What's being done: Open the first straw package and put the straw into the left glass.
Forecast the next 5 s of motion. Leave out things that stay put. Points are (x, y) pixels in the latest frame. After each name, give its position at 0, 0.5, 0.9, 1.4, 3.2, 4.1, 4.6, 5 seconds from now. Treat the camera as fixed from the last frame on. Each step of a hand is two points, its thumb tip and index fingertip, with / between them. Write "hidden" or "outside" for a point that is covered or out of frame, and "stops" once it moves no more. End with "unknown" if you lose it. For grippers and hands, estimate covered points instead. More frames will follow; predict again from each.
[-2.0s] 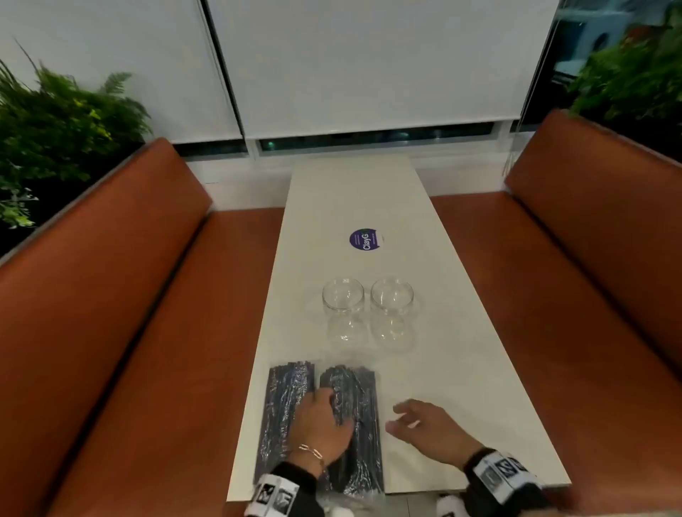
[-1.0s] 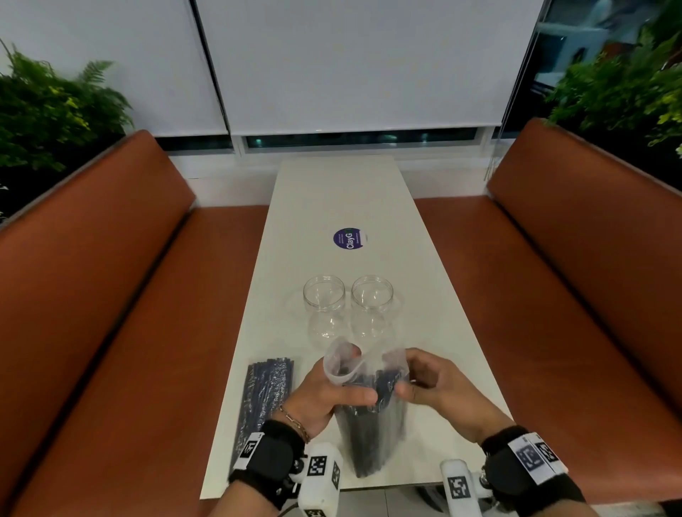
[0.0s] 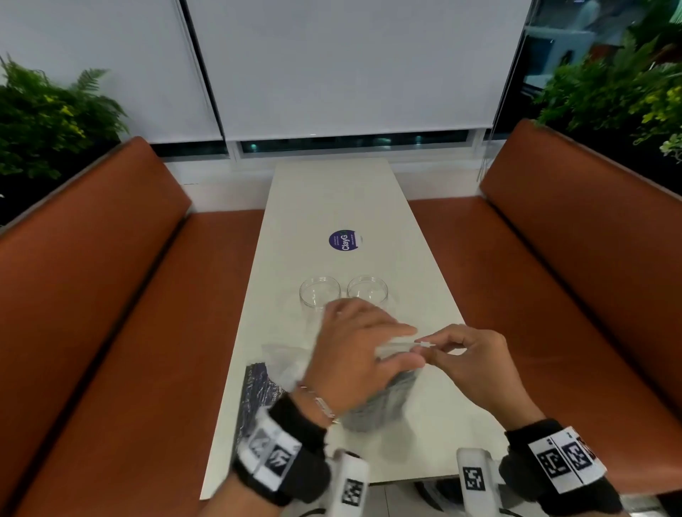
wide clear zip bag: (378, 403) (379, 383) (377, 376) (398, 368) (382, 406) (237, 328) (278, 277) (294, 279)
bundle of thick black straws: (382, 403) (379, 391) (378, 390) (396, 376) (403, 372) (254, 309) (284, 275) (296, 279)
left hand: (424, 360)/(412, 335) (375, 341)/(372, 339) (311, 351)/(298, 319) (427, 434)/(401, 368) (411, 440)/(389, 392) (276, 356)/(261, 337) (258, 309)/(261, 288) (256, 298)/(265, 287)
right hand: (415, 353)/(422, 350) (422, 350)/(432, 350) (440, 347)/(446, 350) (377, 414)/(383, 377) (375, 409)/(403, 327) (273, 321)/(311, 261) (324, 302)/(322, 238) (306, 304)/(313, 264)

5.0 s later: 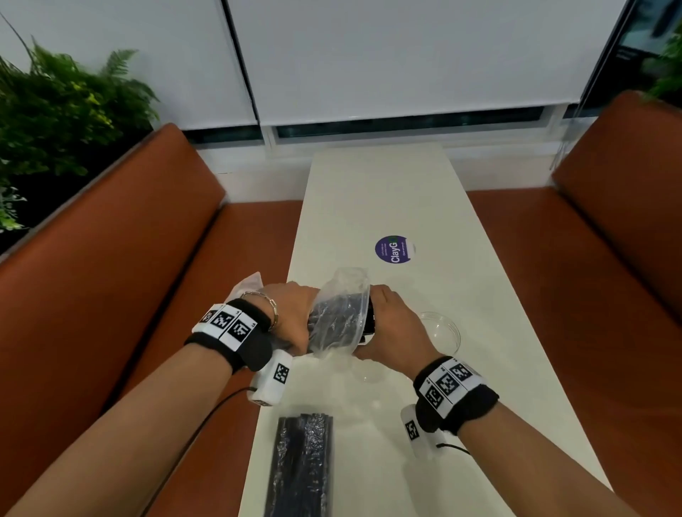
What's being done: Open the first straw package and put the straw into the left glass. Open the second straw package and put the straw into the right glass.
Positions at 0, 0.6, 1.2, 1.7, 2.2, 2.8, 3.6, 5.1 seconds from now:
wide clear zip bag: (338, 313) (352, 313) (358, 311) (373, 320) (371, 335) (329, 241) (366, 490) outside
bundle of thick black straws: (341, 318) (347, 319) (349, 318) (369, 327) (362, 339) stops
left hand: (291, 353)/(303, 332) (309, 342)/(317, 309) (316, 327)/(322, 296) (345, 318)/(337, 310) (401, 284)/(396, 226) (309, 175)/(273, 174) (245, 428)/(232, 406) (372, 429)/(360, 437)
right hand: (353, 353)/(362, 298) (347, 360)/(352, 312) (336, 360)/(348, 322) (327, 353)/(338, 333) (340, 366)/(346, 352) (343, 375)/(369, 330) outside (537, 463)/(547, 485)

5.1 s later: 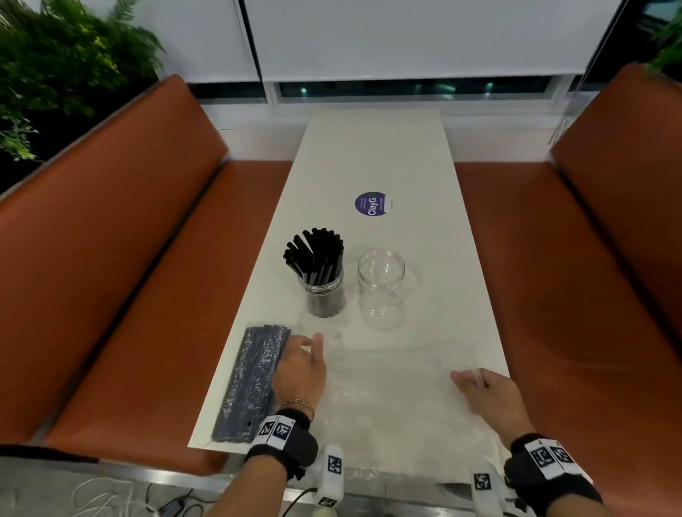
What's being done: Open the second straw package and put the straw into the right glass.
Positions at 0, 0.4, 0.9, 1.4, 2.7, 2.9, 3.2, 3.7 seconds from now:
wide clear zip bag: (394, 405) (391, 434) stops
narrow clear plastic bag: (253, 382) (256, 365) (306, 345) (395, 337) (380, 388) (385, 385) (371, 355) (357, 303)
bundle of thin black straws: (253, 382) (256, 365) (302, 353) (398, 361) (378, 365) (386, 360) (370, 335) (358, 300)
left hand: (318, 334)/(310, 343) (281, 389)/(228, 361) (309, 401)/(280, 338) (406, 389)/(399, 352) (407, 409)/(392, 388) (411, 406)/(387, 374) (396, 384)/(374, 359) (369, 337)/(343, 292)
right hand: (453, 372)/(459, 389) (433, 350)/(450, 347) (332, 286)/(297, 318) (373, 301)/(378, 282) (374, 430)/(378, 365) (413, 415)/(415, 335) (400, 289)/(417, 240) (377, 303)/(392, 250)

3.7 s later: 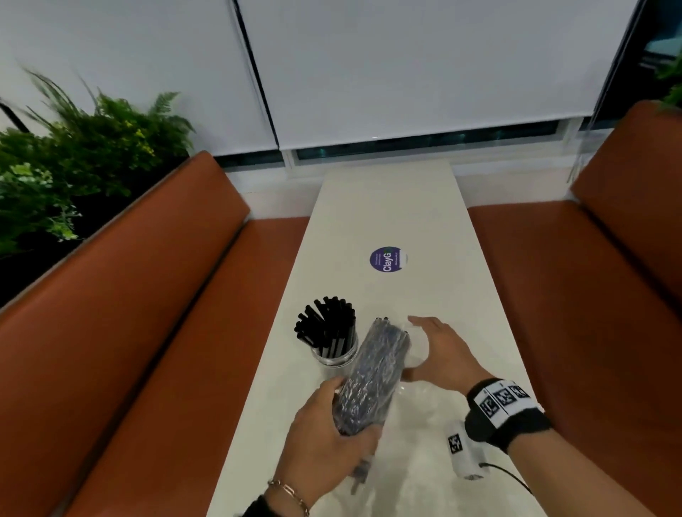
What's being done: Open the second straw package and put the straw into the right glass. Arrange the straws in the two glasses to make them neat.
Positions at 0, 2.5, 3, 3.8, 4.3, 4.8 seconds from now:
narrow clear plastic bag: (373, 378) (392, 441) outside (412, 480) (409, 475) (344, 422)
bundle of thin black straws: (373, 375) (402, 336) stops
left hand: (385, 429)/(355, 373) (254, 384)/(233, 339) (347, 465)/(356, 508) (328, 413)/(331, 460) (368, 476)/(327, 435) (341, 377)/(297, 329)
right hand: (395, 377)/(408, 315) (613, 420)/(483, 383) (503, 478)/(484, 481) (524, 432)/(505, 437) (479, 491)/(513, 447) (377, 430)/(400, 364)

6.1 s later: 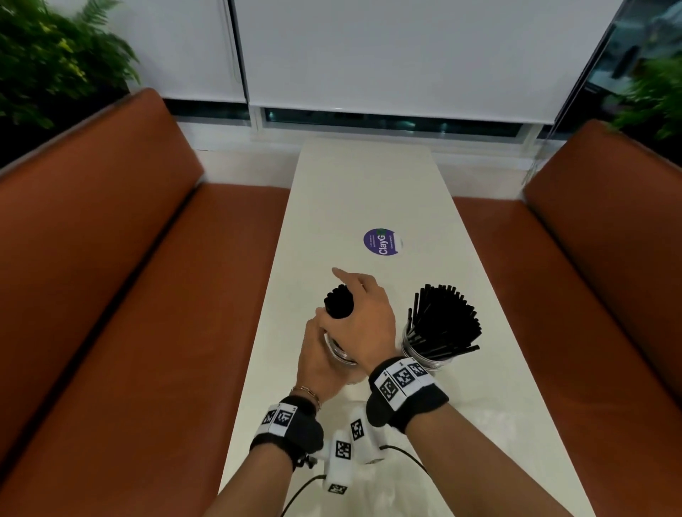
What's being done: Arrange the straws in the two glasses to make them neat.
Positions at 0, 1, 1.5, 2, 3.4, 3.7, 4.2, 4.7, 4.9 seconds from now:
bundle of thick black straws: (339, 304) (340, 302) (354, 323) stops
bundle of thin black straws: (440, 323) (440, 323) (440, 323) (439, 322) (423, 331) (421, 331) (424, 330) (432, 330) (432, 330)
left hand: (367, 362)/(348, 323) (375, 366)/(331, 314) (398, 431)/(392, 398) (449, 374)/(408, 326) (465, 367)/(415, 330) (468, 366)/(413, 328) (443, 391)/(396, 337) (383, 452)/(343, 407) (386, 475)/(313, 436)
right hand: (323, 309)/(334, 270) (313, 305)/(338, 263) (454, 395)/(494, 304) (440, 369)/(437, 274) (411, 295)/(414, 298) (410, 295)/(408, 289) (407, 293)/(413, 280) (536, 354)/(547, 357) (506, 466)/(544, 447)

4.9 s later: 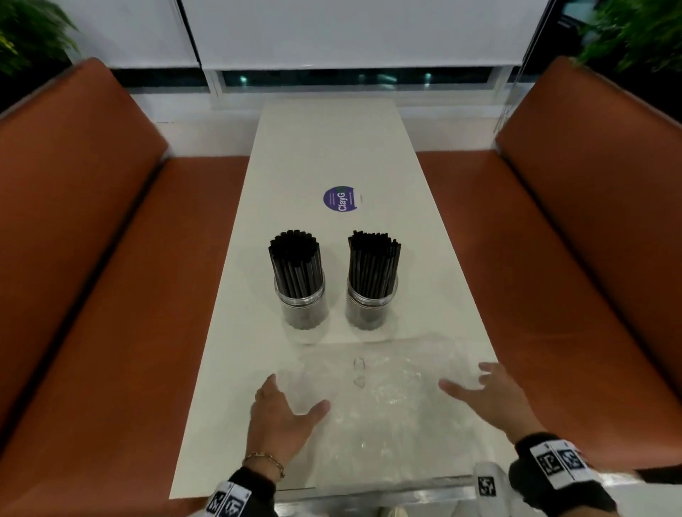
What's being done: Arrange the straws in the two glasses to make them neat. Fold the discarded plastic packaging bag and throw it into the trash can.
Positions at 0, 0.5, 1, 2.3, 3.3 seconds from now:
wide clear zip bag: (389, 414) (386, 419) (393, 441) (379, 475) (362, 427)
narrow clear plastic bag: (386, 373) (399, 393) (419, 458) (389, 512) (356, 464)
left hand: (330, 399)/(270, 376) (318, 404)/(319, 417) (283, 448)/(292, 449) (359, 462)/(356, 428) (349, 400)/(342, 384)
right hand: (438, 383)/(478, 367) (438, 415)/(439, 397) (472, 419)/(476, 429) (399, 438)/(367, 395) (369, 428)/(371, 388)

